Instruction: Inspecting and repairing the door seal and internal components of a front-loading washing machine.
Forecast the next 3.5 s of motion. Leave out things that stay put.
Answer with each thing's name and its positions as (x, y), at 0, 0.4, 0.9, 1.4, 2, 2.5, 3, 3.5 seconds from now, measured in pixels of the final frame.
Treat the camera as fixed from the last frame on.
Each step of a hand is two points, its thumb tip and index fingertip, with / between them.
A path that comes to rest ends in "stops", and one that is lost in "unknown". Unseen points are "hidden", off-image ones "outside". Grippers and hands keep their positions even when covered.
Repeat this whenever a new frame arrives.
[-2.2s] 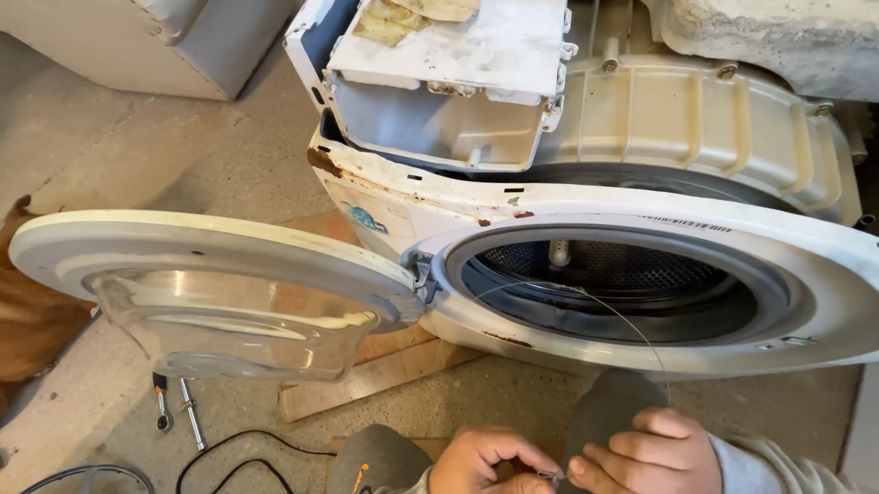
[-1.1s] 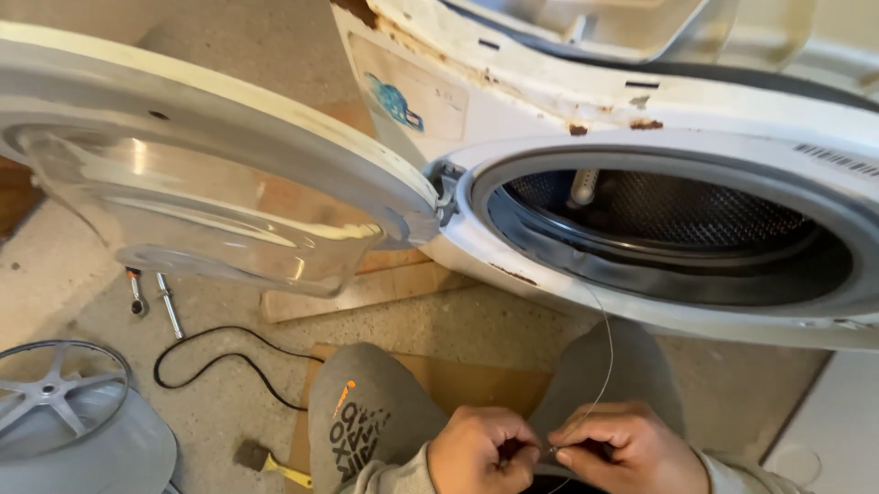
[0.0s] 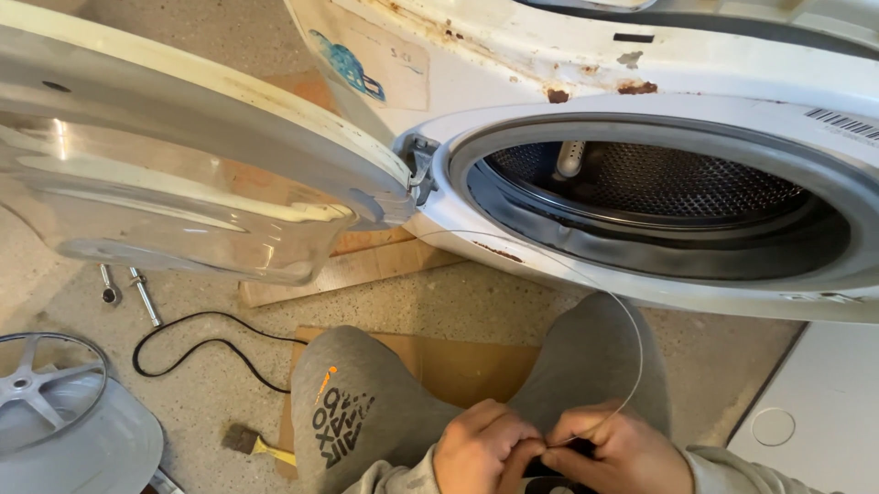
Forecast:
thin wire seal retaining ring with spring: (630, 316) (566, 316) (565, 418) (572, 371) (547, 445) (535, 424) (523, 403) (526, 388)
left hand: (535, 448)/(530, 442) (537, 454)/(528, 444) (544, 441)/(547, 439) (487, 442)/(515, 407) (509, 450)/(526, 448) (513, 423)/(516, 424) (508, 419)/(507, 403) (510, 404)/(500, 394)
right hand: (550, 460)/(558, 461) (557, 454)/(542, 415) (565, 411)/(577, 387) (644, 378)/(638, 359) (562, 472)/(554, 446) (544, 432)/(536, 424) (535, 392)/(522, 409) (531, 408)/(531, 396)

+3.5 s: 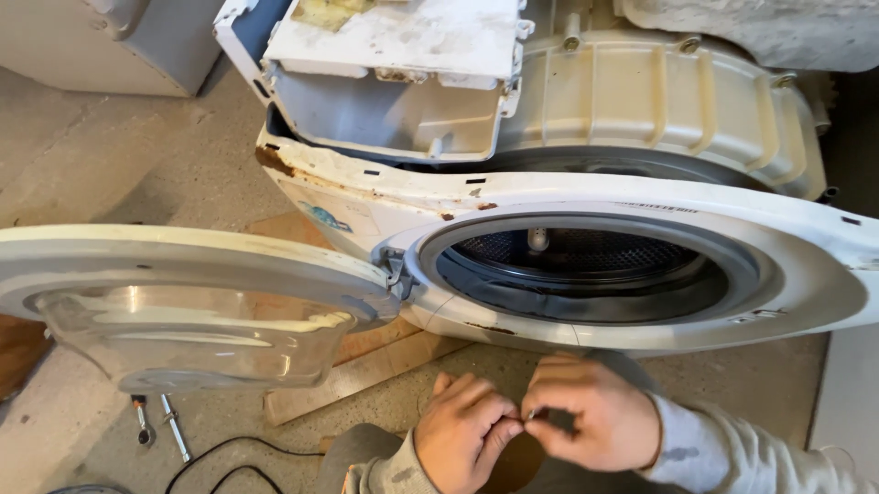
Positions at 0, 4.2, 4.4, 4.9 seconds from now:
thin wire seal retaining ring with spring: (530, 413) (620, 289) hidden hidden
left hand: (518, 430)/(508, 422) (145, 424)/(165, 415) unknown

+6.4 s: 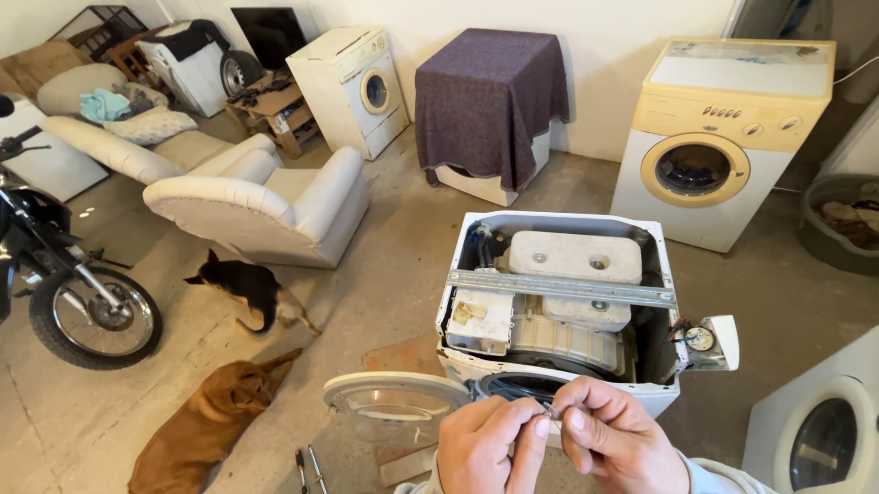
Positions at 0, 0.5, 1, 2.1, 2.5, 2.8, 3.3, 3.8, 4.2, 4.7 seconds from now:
thin wire seal retaining ring with spring: (552, 414) (554, 405) (560, 422) (538, 417) (561, 387) (584, 409) (601, 452) (607, 434) (597, 442) (605, 438)
left hand: (541, 416)/(538, 414) (546, 415)/(548, 400) (551, 429)/(551, 412) (507, 424)/(510, 402) (430, 419)/(454, 391) (458, 479)/(481, 444) (495, 485)/(493, 481) outside outside outside
right hand: (574, 414)/(560, 415) (578, 404)/(573, 424) (575, 415)/(575, 438) (574, 414)/(567, 424) (638, 404)/(635, 415) (647, 413)/(643, 415) (650, 448)/(658, 447) (681, 420)/(696, 427) (703, 405)/(708, 405) (720, 392)/(713, 389)

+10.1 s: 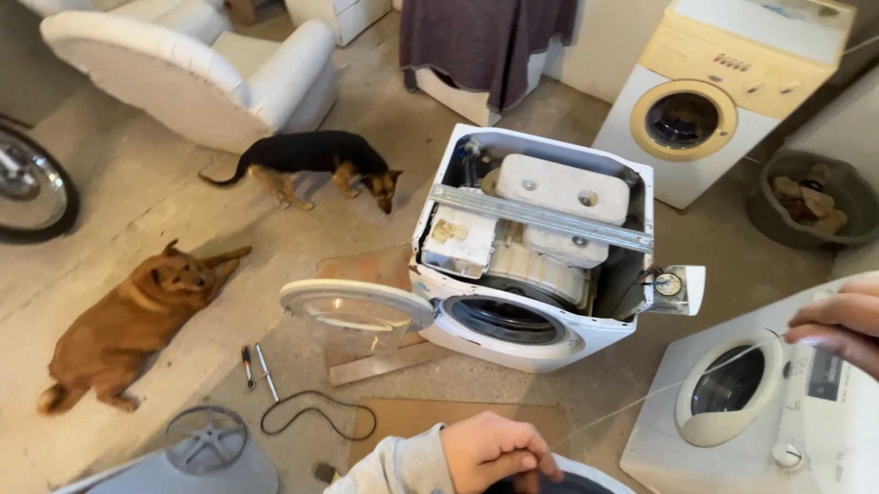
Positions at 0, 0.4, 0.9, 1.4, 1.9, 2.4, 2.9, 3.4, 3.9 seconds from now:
thin wire seal retaining ring with spring: (666, 387) (583, 382) (504, 341) (510, 282) (501, 276) (497, 279) (499, 276) (503, 276) (508, 275)
left hand: (532, 463)/(544, 475) (479, 397)/(481, 402) (459, 350)/(463, 359) (475, 307)/(482, 309) (472, 299)/(478, 300) (468, 302)/(473, 300) stops

